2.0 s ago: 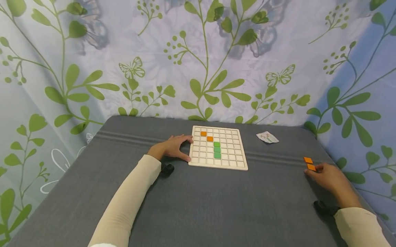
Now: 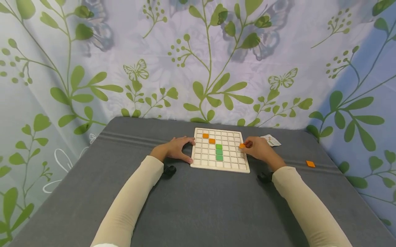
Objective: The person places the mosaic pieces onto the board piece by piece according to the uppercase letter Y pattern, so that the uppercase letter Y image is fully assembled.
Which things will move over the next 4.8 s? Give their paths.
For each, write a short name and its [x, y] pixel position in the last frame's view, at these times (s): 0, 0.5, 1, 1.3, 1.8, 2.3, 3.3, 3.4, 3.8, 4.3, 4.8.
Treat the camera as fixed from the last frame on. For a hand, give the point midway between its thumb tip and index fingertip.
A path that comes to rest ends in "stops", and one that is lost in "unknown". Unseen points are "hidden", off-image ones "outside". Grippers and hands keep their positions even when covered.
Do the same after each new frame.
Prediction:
orange square mosaic tile: [242, 146] [229, 142] [224, 142] stops
right hand: [246, 148] [232, 143] [228, 143] [229, 144] [229, 144] [229, 144] [229, 141] [232, 139] [273, 146] [311, 165] [319, 168]

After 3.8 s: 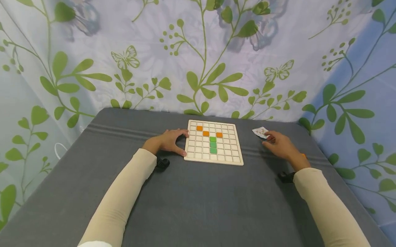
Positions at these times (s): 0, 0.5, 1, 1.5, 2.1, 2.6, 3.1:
orange square mosaic tile: [302, 156] [302, 156] [302, 157] [302, 157] [293, 151] [256, 136] [230, 130]
right hand: [266, 139] [303, 157] [310, 160] [309, 160] [300, 154] [261, 139] [235, 131]

